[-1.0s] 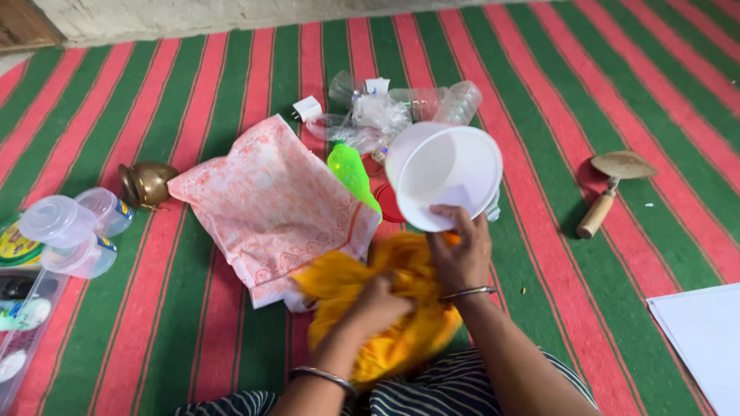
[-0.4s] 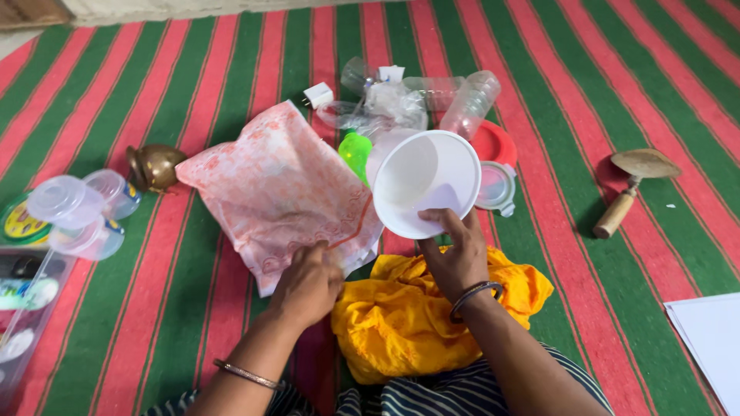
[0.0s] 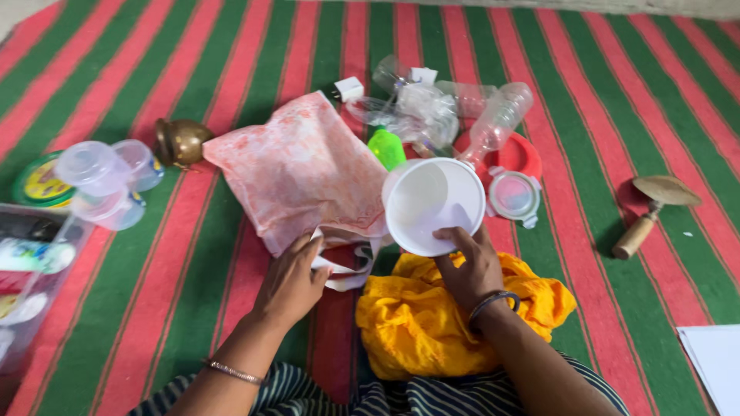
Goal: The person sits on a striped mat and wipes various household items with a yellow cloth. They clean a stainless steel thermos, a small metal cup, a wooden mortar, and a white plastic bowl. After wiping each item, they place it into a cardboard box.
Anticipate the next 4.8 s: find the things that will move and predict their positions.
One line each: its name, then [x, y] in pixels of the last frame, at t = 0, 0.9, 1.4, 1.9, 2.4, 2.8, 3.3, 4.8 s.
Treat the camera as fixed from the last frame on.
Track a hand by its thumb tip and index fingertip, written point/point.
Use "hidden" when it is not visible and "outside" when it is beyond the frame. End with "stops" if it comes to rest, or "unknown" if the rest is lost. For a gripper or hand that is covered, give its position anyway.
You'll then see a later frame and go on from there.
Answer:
white plastic bowl: [432, 206] [431, 226] [400, 223] [428, 218] [407, 220] [356, 256] [359, 253] hidden
pink and white patterned bag: [301, 185] [298, 194] [280, 208] [324, 184] [304, 179] [256, 199] [260, 207] [239, 217]
left hand: [329, 265]/[319, 234] [301, 246]/[298, 232] [329, 210]/[320, 186] [337, 171]/[336, 152] [327, 210]/[350, 182] [287, 221]/[308, 184] [292, 208]/[315, 182] [238, 175]/[249, 149]
right hand: [436, 250]/[440, 234] [442, 280]/[444, 257] [414, 290]/[415, 266] [418, 264]/[437, 248] [411, 269]/[426, 253] [384, 313]/[382, 279] [389, 298]/[395, 275] [313, 245]/[311, 199]

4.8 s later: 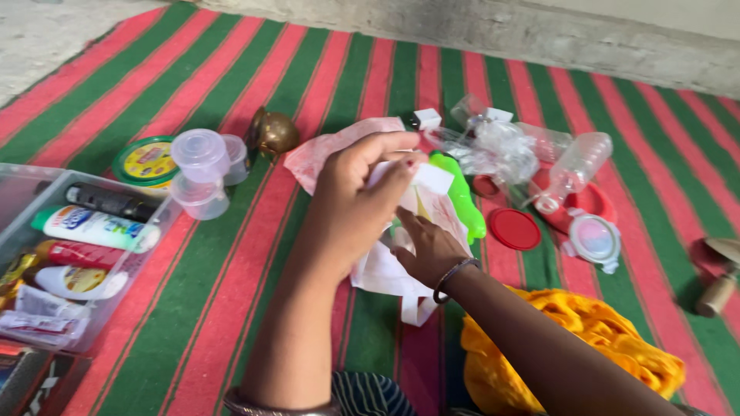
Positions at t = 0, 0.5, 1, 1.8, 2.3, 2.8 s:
pink and white patterned bag: [372, 208] [405, 205] [399, 196] [392, 208] stops
bright green plastic bottle: [460, 199] [460, 199] [460, 199] [456, 194] [467, 194] [523, 213]
left hand: [413, 162]/[421, 140] [403, 224]/[394, 199] [406, 207]/[406, 185] [392, 204]/[394, 181] [397, 198]/[397, 176] [380, 194]/[381, 174]
right hand: [395, 253]/[399, 206] [503, 235]/[503, 225] [453, 238]/[443, 196] [451, 223]/[451, 194] [459, 239]/[463, 207] [486, 251]/[488, 219]

